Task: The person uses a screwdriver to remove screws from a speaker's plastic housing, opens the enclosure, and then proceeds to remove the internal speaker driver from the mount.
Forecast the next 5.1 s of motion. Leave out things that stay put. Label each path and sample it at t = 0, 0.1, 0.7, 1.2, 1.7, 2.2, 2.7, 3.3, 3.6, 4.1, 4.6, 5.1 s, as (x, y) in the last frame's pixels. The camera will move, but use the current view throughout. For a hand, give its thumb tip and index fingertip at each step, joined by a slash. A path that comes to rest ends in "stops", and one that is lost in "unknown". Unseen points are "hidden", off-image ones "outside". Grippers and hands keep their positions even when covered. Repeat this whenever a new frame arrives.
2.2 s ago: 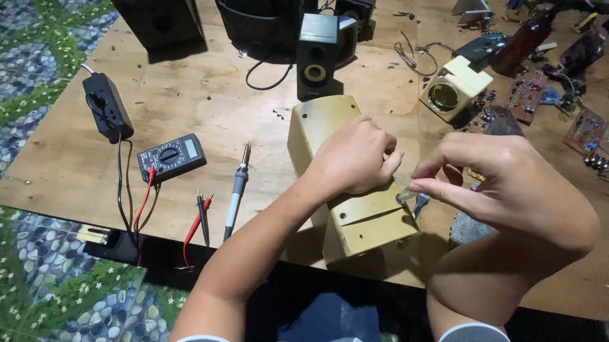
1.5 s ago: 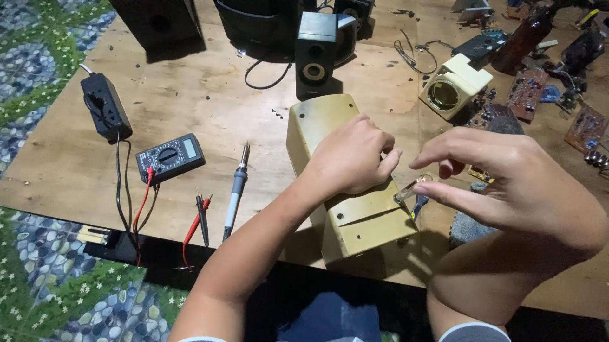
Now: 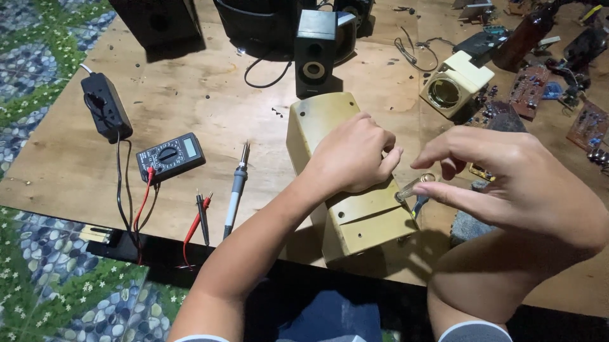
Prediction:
right hand: (428, 195)/(423, 168) (432, 194)/(423, 175) (422, 192)/(420, 181) (423, 187)/(425, 176) (427, 188)/(422, 177) (420, 195)/(419, 167) (417, 204)/(413, 169) (417, 201)/(423, 177) (421, 189)/(432, 181) (425, 194)/(418, 185) (430, 194)/(417, 182) (434, 198)/(419, 182)

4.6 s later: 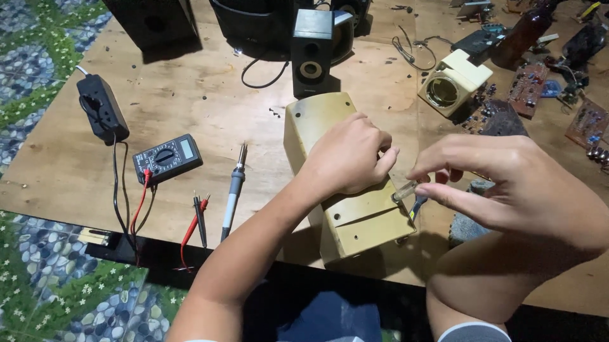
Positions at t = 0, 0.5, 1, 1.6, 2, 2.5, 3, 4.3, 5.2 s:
right hand: (429, 193)/(416, 181) (432, 196)/(417, 181) (430, 196)/(417, 179) (422, 192)/(419, 177) (422, 190)/(418, 171) (425, 194)/(416, 166) (420, 199)/(418, 167) (420, 189)/(429, 178) (425, 193)/(424, 176)

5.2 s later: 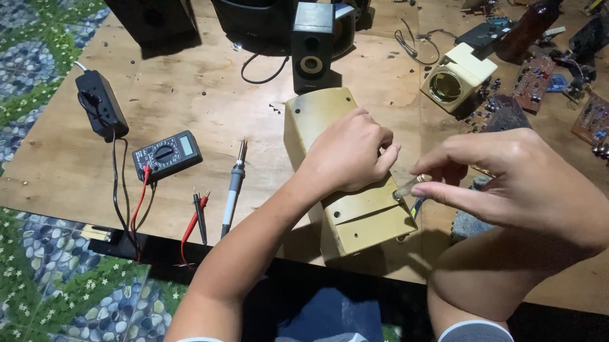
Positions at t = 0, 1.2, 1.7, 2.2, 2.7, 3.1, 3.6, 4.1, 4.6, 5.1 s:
clear-handled tester screwdriver: (407, 187) (412, 181) (357, 197) (340, 212) stops
left hand: (389, 145)/(371, 158) (391, 146)/(371, 162) (376, 155)/(378, 154) (393, 151)/(377, 155) (393, 150)/(377, 155) (379, 150)/(376, 153) (391, 156)/(372, 159) (380, 160)/(372, 161) stops
right hand: (425, 194)/(424, 177) (446, 172)/(453, 147) (374, 198)/(370, 175) (361, 220)/(347, 198) (358, 221)/(347, 199) (364, 224)/(340, 208) (360, 225)/(339, 202) (351, 227)/(337, 191) (354, 226)/(341, 194) (360, 227)/(340, 197)

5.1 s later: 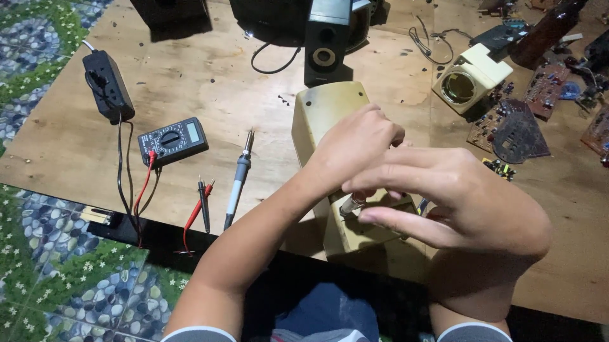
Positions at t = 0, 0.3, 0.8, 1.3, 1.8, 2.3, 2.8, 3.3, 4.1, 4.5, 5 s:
left hand: (392, 150)/(386, 146) (391, 153)/(384, 153) (390, 151)/(386, 150) (389, 143)/(382, 150) (390, 145)/(385, 149) (393, 148)/(387, 151) (403, 147)/(388, 149) stops
right hand: (373, 221)/(355, 189) (358, 211)/(381, 194) (362, 209)/(379, 192) (365, 208)/(376, 193) (366, 209)/(374, 191) (364, 209)/(374, 192) (364, 211)/(368, 191) (370, 210)/(362, 189) (357, 210)/(372, 197) (372, 214)/(357, 196) (371, 217)/(351, 193)

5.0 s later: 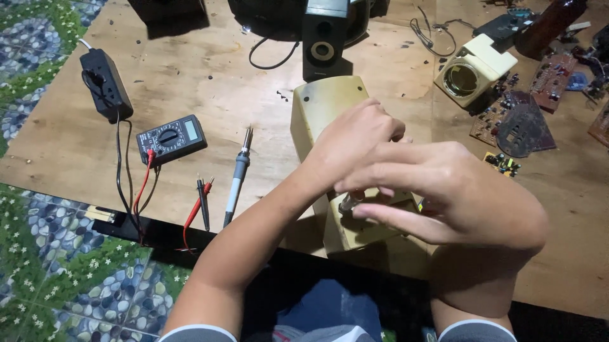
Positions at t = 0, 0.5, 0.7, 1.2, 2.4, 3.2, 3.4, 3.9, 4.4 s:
left hand: (402, 143)/(384, 148) (390, 160)/(383, 150) (402, 142)/(385, 146) (398, 143)/(385, 145) (391, 145)/(385, 146) (392, 159)/(381, 151) (402, 142)/(385, 148) stops
right hand: (368, 214)/(348, 189) (369, 215)/(347, 184) (359, 208)/(361, 191) (369, 209)/(355, 188) (356, 209)/(360, 189) (355, 223)/(338, 185) (360, 207)/(351, 190) (360, 211)/(346, 193) (364, 218)/(340, 200)

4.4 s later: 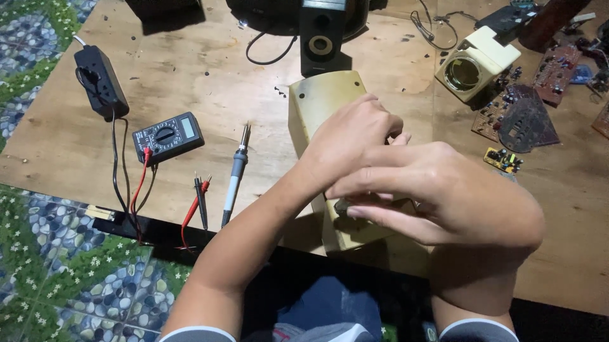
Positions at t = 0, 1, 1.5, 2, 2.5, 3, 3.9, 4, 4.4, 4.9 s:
left hand: (403, 140)/(380, 149) (391, 142)/(384, 144) (390, 142)/(384, 145) (395, 141)/(382, 143) (394, 142)/(377, 149) (398, 142)/(385, 144) (386, 146)/(382, 146) (392, 152)/(384, 147) (388, 145)/(383, 146) (389, 146)/(386, 145)
right hand: (362, 216)/(337, 197) (344, 216)/(368, 197) (346, 209)/(373, 199) (348, 207)/(361, 192) (355, 208)/(347, 183) (357, 210)/(339, 193) (344, 219)/(368, 195) (352, 230)/(340, 186) (347, 213)/(372, 198) (346, 215)/(373, 195)

